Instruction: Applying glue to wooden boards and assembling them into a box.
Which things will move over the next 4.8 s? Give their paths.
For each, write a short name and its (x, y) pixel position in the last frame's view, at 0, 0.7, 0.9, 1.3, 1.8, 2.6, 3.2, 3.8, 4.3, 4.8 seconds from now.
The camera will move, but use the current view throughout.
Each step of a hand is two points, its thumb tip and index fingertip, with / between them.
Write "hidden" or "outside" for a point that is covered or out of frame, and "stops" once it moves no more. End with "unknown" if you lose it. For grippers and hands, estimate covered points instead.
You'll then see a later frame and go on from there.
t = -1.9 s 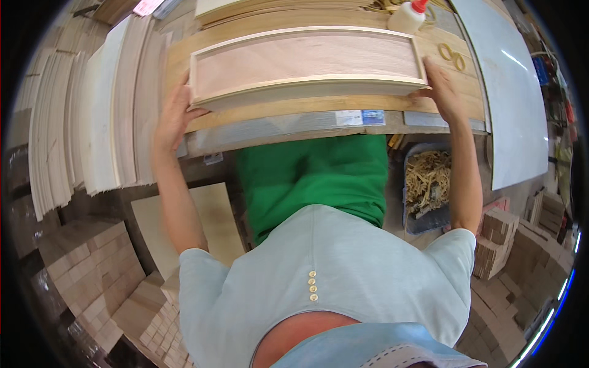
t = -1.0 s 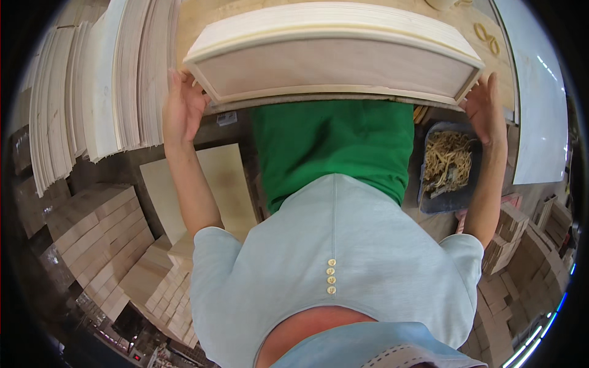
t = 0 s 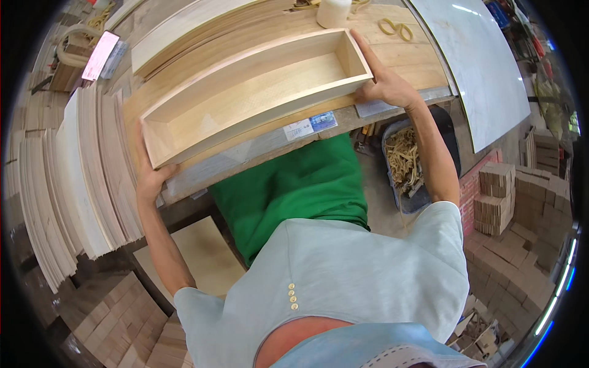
long wooden box: (258, 92) (252, 90) (252, 90) (252, 90) (252, 90) (257, 91) (257, 95) (245, 94) stops
yellow rubber band: (395, 29) (398, 41) (343, 127) (260, 132) (238, 89) hidden hidden hidden hidden hidden
left hand: (174, 168)/(142, 118) (175, 184)/(144, 152) (316, 169)/(293, 108) (163, 188)/(155, 165) (149, 131)/(149, 113) (142, 118)/(149, 118) (148, 121)/(152, 111) (181, 159)/(156, 99) (184, 157)/(157, 93) (188, 151)/(171, 87)
right hand: (362, 89)/(352, 31) (419, 44)/(409, 39) (358, 116)/(347, 113) (377, 86)/(369, 76) (363, 34)/(351, 25) (354, 28)/(345, 30) (348, 33)/(348, 35) (355, 85)/(319, 30) (363, 76)/(326, 19) (352, 78)/(318, 26)

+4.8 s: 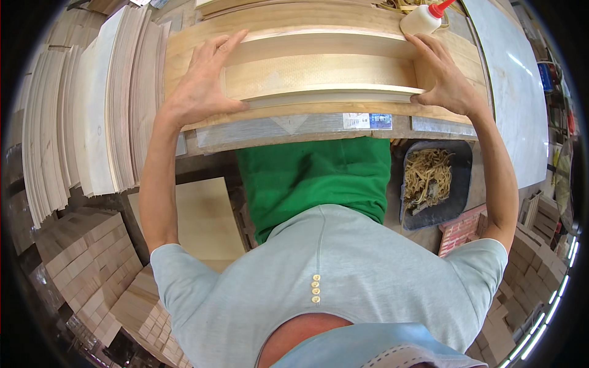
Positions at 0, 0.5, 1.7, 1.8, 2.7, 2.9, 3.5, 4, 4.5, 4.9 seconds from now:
long wooden box: (322, 67) (338, 65) (337, 68) (335, 67) (334, 69) (328, 66) (302, 66) (320, 55) (293, 65) (312, 63)
left hand: (239, 104)/(244, 32) (255, 86)/(238, 19) (424, 111)/(439, 95) (424, 112)/(441, 96) (191, 98)/(191, 79) (194, 101)/(197, 83) (211, 105)/(212, 87) (223, 117)/(217, 99) (289, 104)/(247, 65) (260, 103)/(207, 70)
right hand: (420, 93)/(410, 34) (445, 57)/(439, 40) (433, 46)/(422, 47) (435, 45)/(423, 47) (439, 64)/(425, 58) (431, 83)/(439, 43) (397, 92)/(378, 31) (400, 72)/(384, 32) (377, 72)/(347, 75) (379, 67)/(355, 70)

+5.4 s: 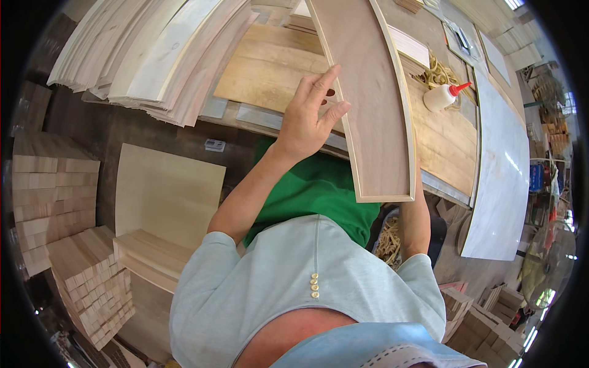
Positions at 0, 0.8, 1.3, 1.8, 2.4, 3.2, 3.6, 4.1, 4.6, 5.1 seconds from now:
long wooden box: (370, 87) (329, 30) (130, 218) (140, 287) (150, 276) (151, 276) (162, 258) hidden hidden hidden
left hand: (346, 107)/(331, 64) (286, 163)/(260, 135) (162, 214)/(144, 217) (142, 304)/(137, 298) (150, 294)/(147, 290) (149, 294)/(148, 292) (118, 228)/(114, 221) (314, 49)/(317, 24) (288, 16)/(299, 0) (266, 14)/outside
right hand: (403, 120)/(383, 121) (397, 139)/(383, 105) (177, 220)/(144, 198) (227, 221)/(207, 208) (252, 200)/(240, 189) (250, 205)/(241, 195) (281, 180)/(275, 169) (410, 152)/(413, 147) (401, 143)/(405, 143) (392, 149)/(396, 146)

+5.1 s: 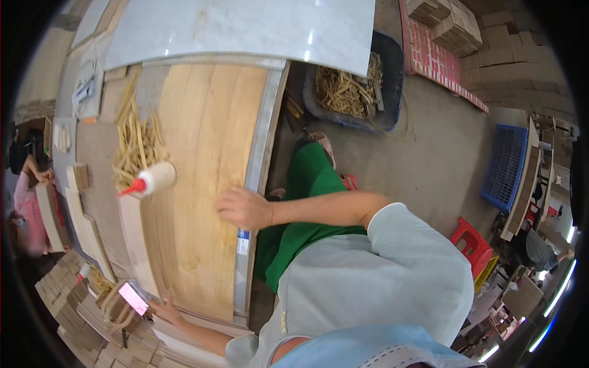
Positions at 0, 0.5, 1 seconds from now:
left hand: (162, 295)/(144, 297) (246, 207)/(249, 204) (301, 153)/(305, 151)
right hand: (231, 221)/(227, 216) (298, 165)/(292, 163) (412, 173)/(408, 175)

